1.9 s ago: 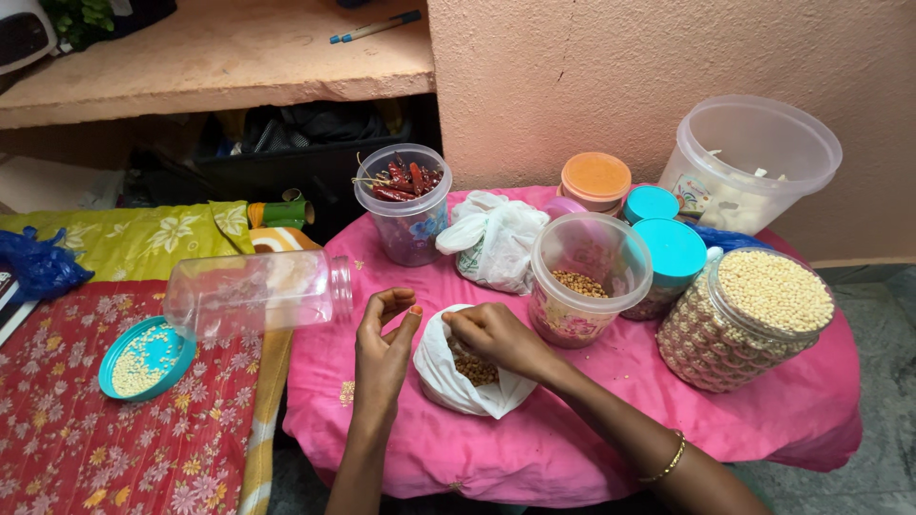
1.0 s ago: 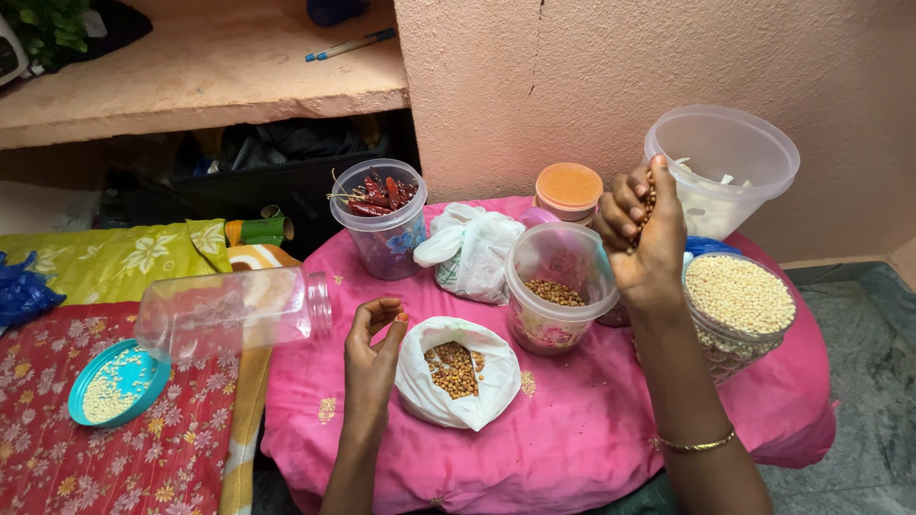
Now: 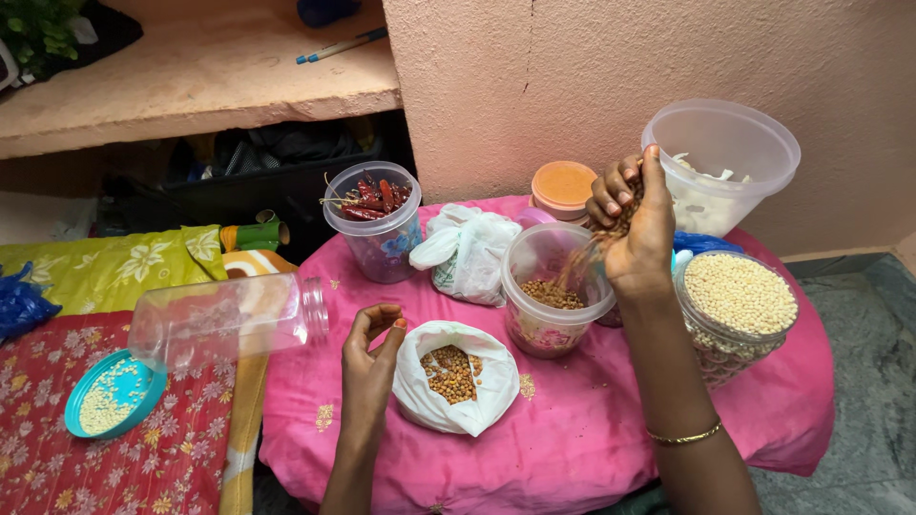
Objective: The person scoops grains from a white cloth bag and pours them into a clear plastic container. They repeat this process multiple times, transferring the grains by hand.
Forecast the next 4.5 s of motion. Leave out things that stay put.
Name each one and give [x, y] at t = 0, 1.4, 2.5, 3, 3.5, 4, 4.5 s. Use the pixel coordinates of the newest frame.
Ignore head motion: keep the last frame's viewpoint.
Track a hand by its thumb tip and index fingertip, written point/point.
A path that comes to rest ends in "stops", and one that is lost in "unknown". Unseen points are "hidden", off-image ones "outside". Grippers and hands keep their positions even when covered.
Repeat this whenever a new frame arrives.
right hand: [658, 147]/[633, 179] [473, 288]/[477, 279] [434, 378]/[436, 368] [416, 348]/[435, 364] [437, 301]/[449, 329] [580, 201]/[580, 238] [644, 171]/[623, 201]

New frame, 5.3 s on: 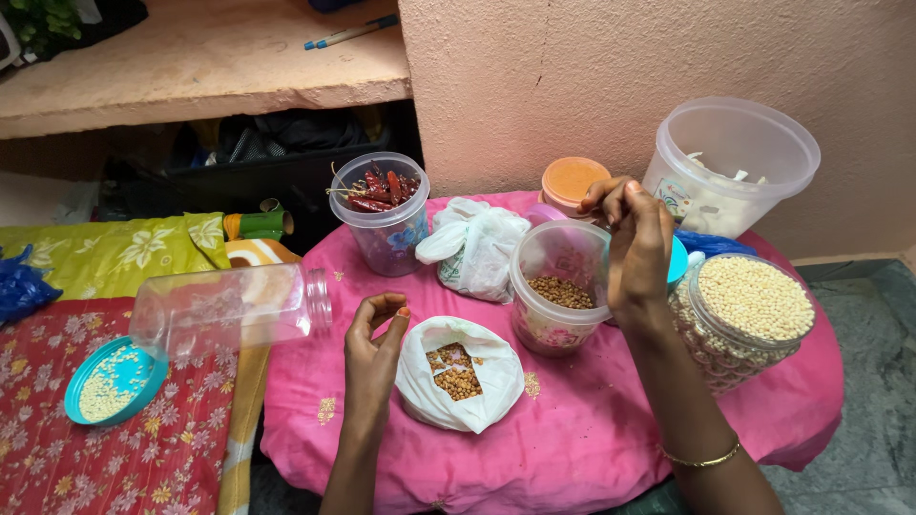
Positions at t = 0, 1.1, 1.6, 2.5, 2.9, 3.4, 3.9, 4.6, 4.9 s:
right hand: [636, 186]/[617, 220] [490, 370]/[461, 333] [465, 372]/[452, 351] [456, 372]/[451, 352] [448, 356]/[456, 355] [444, 331]/[454, 345] [475, 281]/[479, 296] [590, 198]/[577, 211] [605, 192]/[582, 203]

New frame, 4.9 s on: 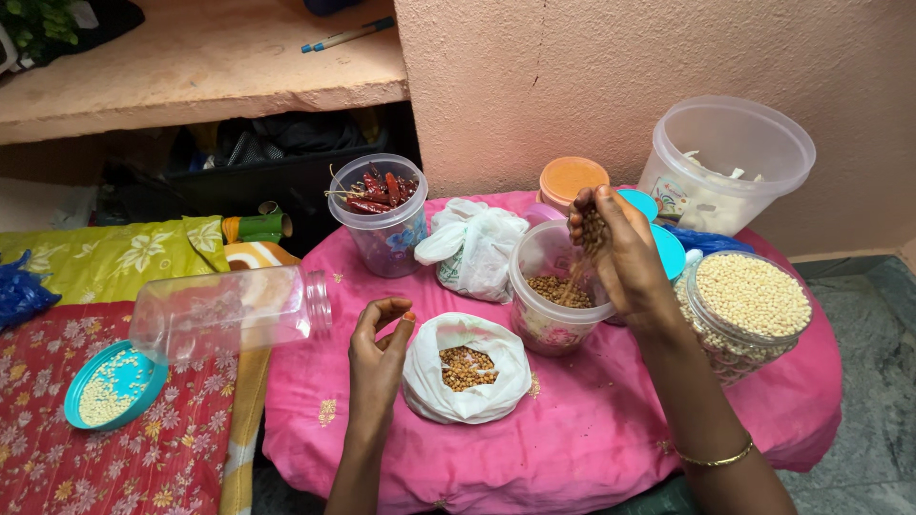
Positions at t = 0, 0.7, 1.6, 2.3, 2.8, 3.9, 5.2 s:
left hand: [411, 316]/[406, 305] [420, 324]/[412, 310] [444, 367]/[424, 326] [417, 348]/[421, 326] [428, 328]/[431, 324] [454, 373]/[456, 338] [405, 337]/[398, 299]
right hand: [604, 191]/[582, 202] [539, 262]/[525, 249] [502, 383]/[492, 369] [512, 396]/[505, 390] [524, 397]/[512, 396] [493, 387]/[486, 360] [443, 344]/[453, 356]

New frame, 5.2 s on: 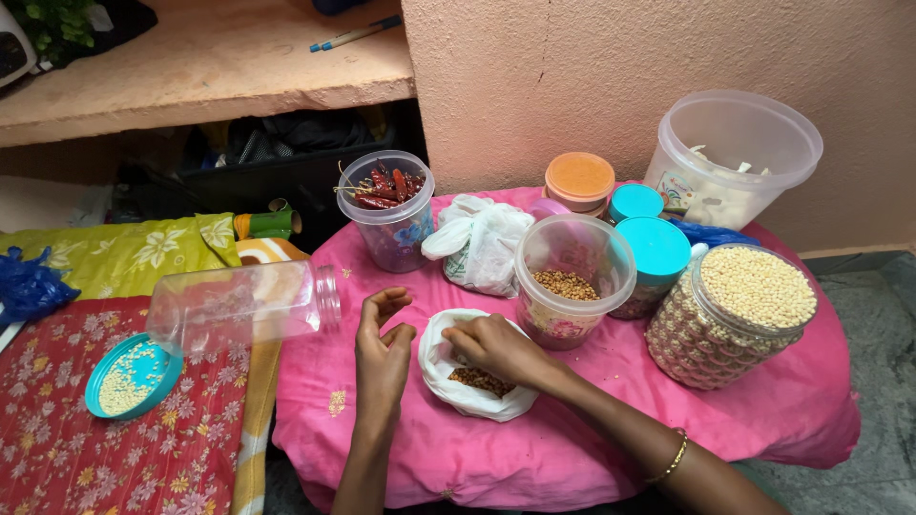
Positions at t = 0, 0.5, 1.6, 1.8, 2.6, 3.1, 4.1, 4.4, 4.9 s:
left hand: [410, 329]/[403, 292] [406, 321]/[379, 286] [425, 313]/[400, 280] [424, 313]/[400, 280] [420, 318]/[413, 294] stops
right hand: [448, 336]/[457, 348] [451, 300]/[470, 324] [676, 158]/[650, 183] [672, 162]/[642, 188] [475, 342]/[477, 336] [471, 402]/[455, 366] [455, 328]/[465, 349] [451, 322]/[468, 346] [451, 309]/[477, 337]

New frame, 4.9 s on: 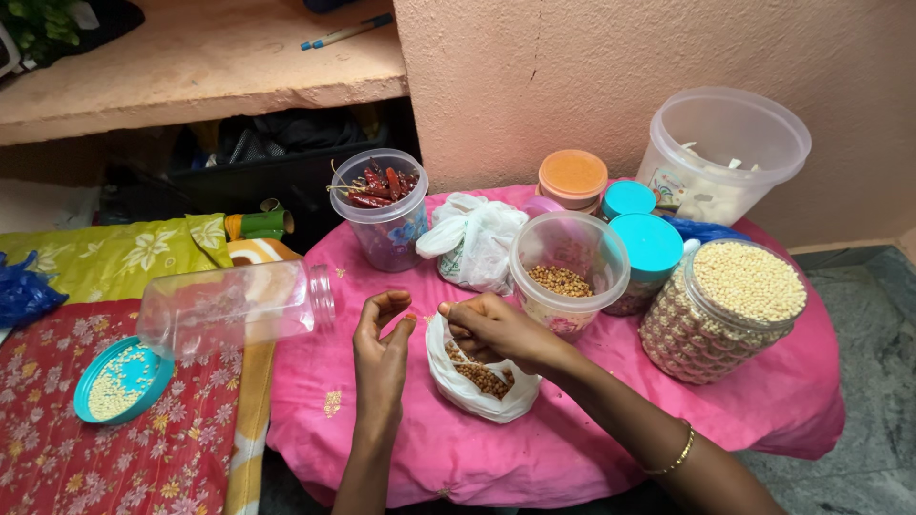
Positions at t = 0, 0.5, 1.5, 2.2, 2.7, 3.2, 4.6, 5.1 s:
white cloth bag of grains: [482, 368] [482, 368] [482, 368] [482, 368] [478, 366] [459, 354] [467, 356] [474, 361]
left hand: [412, 318]/[407, 298] [417, 317]/[412, 296] [419, 318]/[414, 298] [430, 322]/[411, 297] [452, 332]/[426, 301] [423, 366]/[441, 340] [413, 340]/[424, 339] [465, 357]/[441, 340]
right hand: [449, 308]/[475, 336] [607, 167]/[599, 213] [571, 200]/[559, 239] [491, 321]/[479, 308] [511, 373]/[508, 335] [502, 354]/[467, 301] [498, 383]/[497, 368] [489, 402]/[496, 307]

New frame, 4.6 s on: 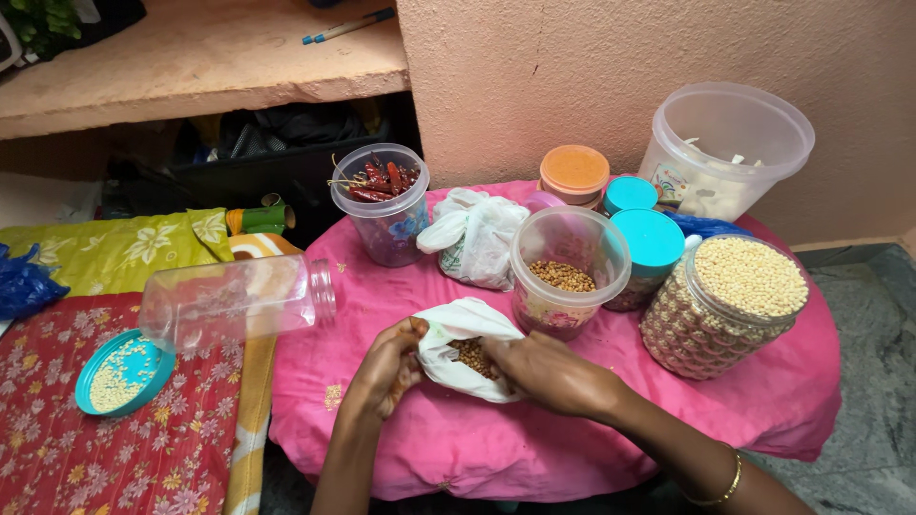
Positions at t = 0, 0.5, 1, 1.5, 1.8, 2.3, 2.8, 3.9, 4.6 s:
white cloth bag of grains: [469, 349] [476, 355] [467, 355] [467, 358] [473, 359] [470, 362] [468, 364] [466, 373] [465, 377]
left hand: [416, 334]/[427, 332] [467, 351]/[444, 334] [428, 331]/[432, 323] [440, 330]/[425, 320] [452, 338]/[430, 326] [447, 366]/[422, 327] [455, 364]/[419, 310] [422, 340]/[413, 319] [401, 324]/[393, 305]
right hand: [501, 377]/[499, 362] [492, 395]/[499, 300] [486, 407]/[490, 303] [490, 400]/[479, 307] [511, 355]/[496, 321] [513, 360]/[483, 314] [509, 345]/[489, 311] [446, 392]/[458, 350] [442, 382]/[466, 377]

